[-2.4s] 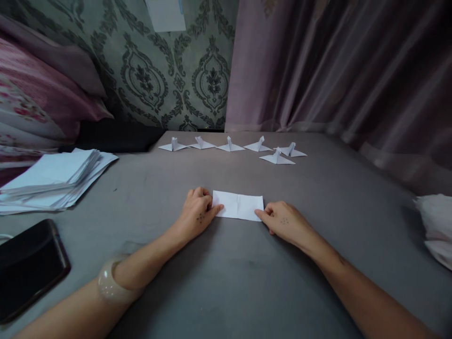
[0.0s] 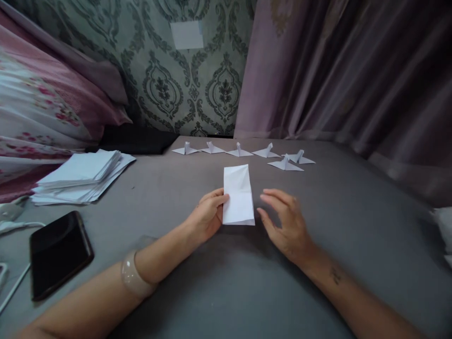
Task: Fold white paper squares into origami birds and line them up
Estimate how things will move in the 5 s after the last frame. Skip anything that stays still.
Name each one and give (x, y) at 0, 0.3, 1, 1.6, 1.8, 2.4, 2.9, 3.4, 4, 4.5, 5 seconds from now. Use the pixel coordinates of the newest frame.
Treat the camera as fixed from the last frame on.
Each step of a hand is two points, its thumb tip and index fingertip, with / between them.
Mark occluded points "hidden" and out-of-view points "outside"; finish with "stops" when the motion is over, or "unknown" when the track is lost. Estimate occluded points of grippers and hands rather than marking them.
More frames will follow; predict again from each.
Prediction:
white origami paper: (238, 195) (245, 207) (247, 204) (245, 204) (245, 204) (245, 205) (241, 192) (251, 204) (246, 212) (246, 209) (245, 208)
left hand: (232, 196)/(239, 189) (236, 206)/(240, 202) (237, 209)/(235, 216) (236, 208)/(232, 214) (236, 209)/(232, 211) (246, 223)/(246, 209) (232, 188)/(235, 194) (246, 205)/(247, 204) (238, 218)/(238, 219) (236, 207)/(234, 212) (237, 206)/(231, 211)
right hand: (266, 210)/(261, 196) (260, 217)/(247, 212) (253, 210)/(257, 218) (252, 208)/(260, 217) (253, 209)/(260, 215) (261, 215)/(249, 207) (258, 207)/(258, 186) (255, 205)/(257, 195) (258, 221)/(254, 223) (254, 213)/(257, 222) (254, 211)/(260, 219)

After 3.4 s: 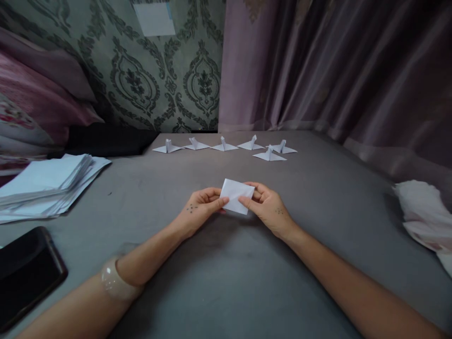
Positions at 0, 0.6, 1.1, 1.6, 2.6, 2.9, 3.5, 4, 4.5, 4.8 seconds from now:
white origami paper: (236, 197) (233, 206) (233, 203) (232, 202) (234, 203) (235, 204) (229, 202) (228, 203) (236, 206) (236, 206)
left hand: (230, 199)/(233, 197) (225, 212)/(226, 213) (223, 202)/(222, 206) (223, 201)/(218, 206) (224, 206)/(234, 206) (226, 210)/(235, 208) (216, 204)/(219, 198) (215, 204)/(220, 199) (225, 208)/(227, 203) (223, 208)/(226, 203)
right hand: (240, 197)/(242, 187) (245, 213)/(241, 215) (241, 205)/(245, 214) (241, 203)/(247, 211) (246, 207)/(254, 209) (248, 197)/(249, 194) (223, 205)/(232, 202) (232, 207)/(233, 200) (248, 201)/(245, 191) (244, 199)/(243, 194)

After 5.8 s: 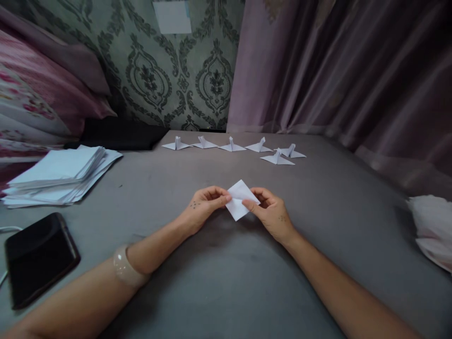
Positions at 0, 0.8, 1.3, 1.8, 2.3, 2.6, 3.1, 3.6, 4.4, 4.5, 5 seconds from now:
white origami paper: (240, 200) (238, 202) (241, 209) (243, 210) (246, 201) (228, 195) (228, 198) (227, 202) (231, 201) (232, 200) (234, 197)
left hand: (232, 198)/(230, 198) (230, 201)/(233, 193) (234, 206)/(236, 197) (236, 209)/(238, 194) (233, 205)/(230, 201) (218, 185)/(211, 181) (222, 184)/(220, 180) (232, 195)/(223, 181) (233, 195)/(234, 195) stops
right hand: (243, 201)/(245, 193) (239, 205)/(242, 193) (249, 195)/(242, 198) (247, 199)/(241, 203) (259, 186)/(258, 189) (243, 202)/(244, 198) (238, 198)/(236, 204) (233, 200)/(234, 197) (235, 200)/(236, 191) (235, 200)/(237, 191) (238, 196)/(243, 191)

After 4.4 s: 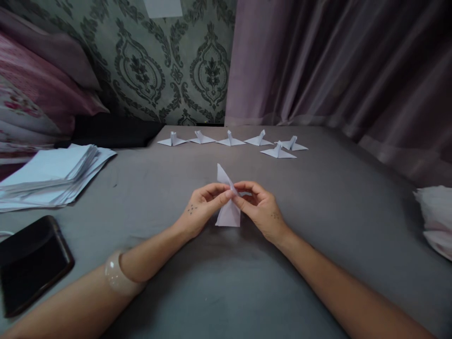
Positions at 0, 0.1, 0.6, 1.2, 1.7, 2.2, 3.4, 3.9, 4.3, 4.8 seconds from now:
white origami paper: (230, 199) (230, 198) (233, 195) (230, 195) (225, 192) (227, 187) (230, 191) stops
left hand: (231, 193)/(233, 192) (230, 190)/(233, 191) (230, 193)/(231, 194) (209, 190)/(209, 182) (206, 191)/(207, 173) (226, 209)/(232, 208) (232, 203)/(228, 189) (228, 210)/(229, 203) (231, 211)/(235, 209) (232, 203)/(231, 194)
right hand: (234, 197)/(235, 188) (234, 198)/(235, 188) (237, 193)/(242, 188) (252, 198)/(248, 181) (247, 208)/(240, 209) (250, 209)/(245, 213) (258, 211)/(257, 207) (264, 214)/(254, 211) (258, 214)/(255, 212) (258, 210)/(258, 210)

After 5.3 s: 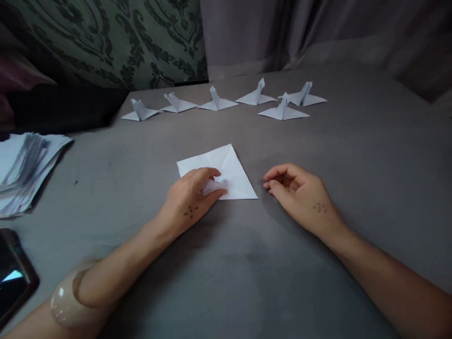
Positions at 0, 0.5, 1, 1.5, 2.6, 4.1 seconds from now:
left hand: (222, 190)/(219, 177) (213, 199)/(214, 173) (199, 192)/(207, 195) (217, 190)/(219, 183) (220, 204)/(243, 198) (226, 202)/(233, 199)
right hand: (270, 185)/(263, 181) (251, 211)/(233, 204) (245, 209)/(232, 202) (243, 208)/(231, 202) (257, 195)/(262, 204) (254, 200)/(242, 196)

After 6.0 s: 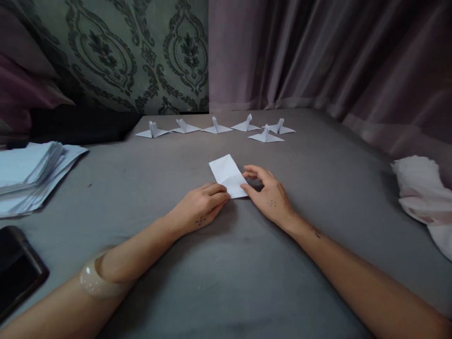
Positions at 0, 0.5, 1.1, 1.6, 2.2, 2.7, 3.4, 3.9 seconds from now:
white origami paper: (229, 177) (225, 174) (223, 183) (227, 181) (231, 182) (230, 182) (233, 180) (238, 181)
left hand: (226, 202)/(233, 201) (223, 198)/(229, 197) (228, 208)/(228, 210) (232, 194)/(226, 197) (235, 196)/(229, 192) (231, 198)/(227, 179) (227, 188)/(224, 168) (232, 203)/(238, 203)
right hand: (244, 185)/(244, 169) (246, 199)/(234, 197) (252, 204)/(248, 201) (259, 199)/(259, 204) (268, 199)/(264, 198) (253, 204)/(239, 203) (253, 208)/(235, 204) (257, 202)/(251, 205)

